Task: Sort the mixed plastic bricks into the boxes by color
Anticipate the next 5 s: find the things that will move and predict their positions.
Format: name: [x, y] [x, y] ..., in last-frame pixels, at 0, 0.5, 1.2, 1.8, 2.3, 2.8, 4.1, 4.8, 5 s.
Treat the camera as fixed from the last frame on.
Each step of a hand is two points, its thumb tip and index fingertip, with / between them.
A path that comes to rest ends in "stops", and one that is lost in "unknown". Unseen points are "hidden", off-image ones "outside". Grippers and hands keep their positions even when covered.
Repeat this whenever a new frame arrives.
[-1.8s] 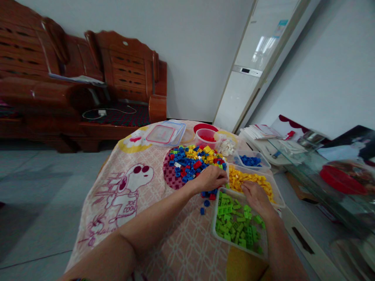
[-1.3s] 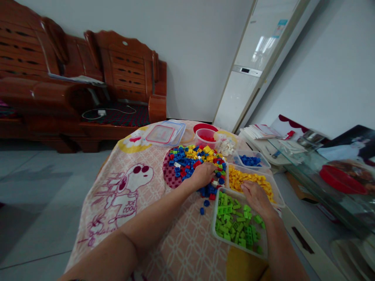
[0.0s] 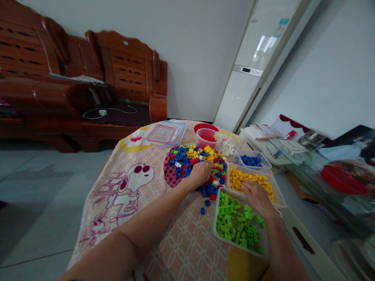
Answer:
small green brick: [213, 166] [233, 191] hidden hidden hidden hidden hidden hidden hidden
small green brick: hidden hidden hidden [214, 170] [214, 170] hidden [214, 171] [224, 173] [234, 185]
left hand: [211, 170]/[214, 170] [230, 188]/[237, 190] [225, 178]/[228, 171] [210, 166]/[213, 167] [210, 172]/[213, 170] [221, 172]/[224, 173] [210, 173]/[215, 171] [223, 175]/[225, 175] [230, 185]/[234, 186]

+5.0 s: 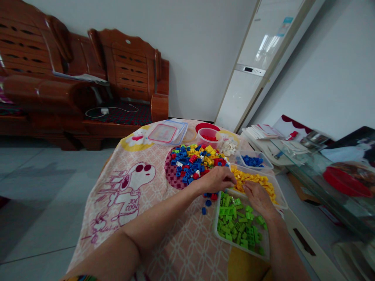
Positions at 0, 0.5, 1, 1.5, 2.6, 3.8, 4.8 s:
small green brick: [236, 186] [242, 203] hidden hidden hidden hidden hidden
left hand: [232, 185]/[236, 186] [239, 206]/[242, 207] [219, 174]/[225, 170] [222, 178]/[223, 178] [218, 178]/[221, 177] [228, 178]/[233, 175] [221, 176]/[218, 175]

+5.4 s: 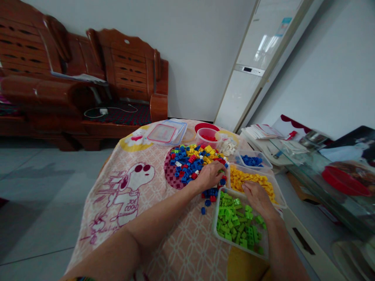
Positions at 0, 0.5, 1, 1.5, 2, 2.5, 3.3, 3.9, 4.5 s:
small green brick: [221, 173] [244, 203] hidden hidden hidden hidden hidden hidden hidden
left hand: [222, 174]/[226, 172] [242, 204]/[247, 204] [214, 168]/[215, 169] [208, 169]/[211, 166] [215, 172]/[214, 173] [220, 177]/[217, 177] [219, 176]/[219, 178] [233, 187]/[232, 189] [219, 176]/[214, 176]

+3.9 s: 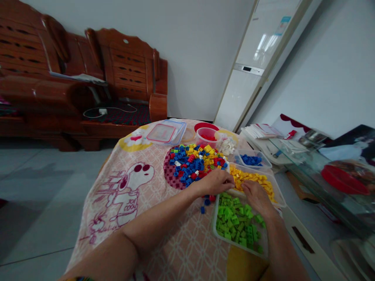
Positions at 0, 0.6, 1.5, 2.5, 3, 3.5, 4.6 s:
left hand: [232, 187]/[232, 189] [218, 176]/[214, 176] [217, 174]/[214, 174] [217, 170]/[218, 168] [211, 172]/[212, 168] [210, 167]/[212, 164] [211, 176]/[217, 175]

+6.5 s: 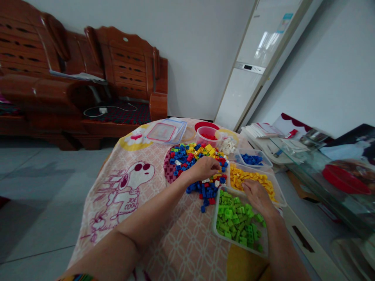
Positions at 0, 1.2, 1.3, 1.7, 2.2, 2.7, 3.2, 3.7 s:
small green brick: [220, 171] [237, 195] [240, 203] hidden hidden hidden hidden hidden
left hand: [217, 172]/[220, 173] [235, 198]/[238, 197] [239, 205]/[243, 205] [227, 176]/[227, 174] [220, 176]/[217, 174] [221, 174]/[219, 174] [238, 197]/[243, 199] [221, 170]/[224, 170]

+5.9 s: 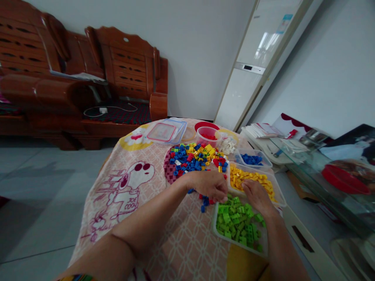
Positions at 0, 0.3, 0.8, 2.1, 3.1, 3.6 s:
left hand: [224, 201]/[219, 206] [204, 216]/[202, 223] [210, 186]/[213, 184] [223, 173]/[225, 174] [225, 174]/[226, 188] [221, 168]/[220, 174]

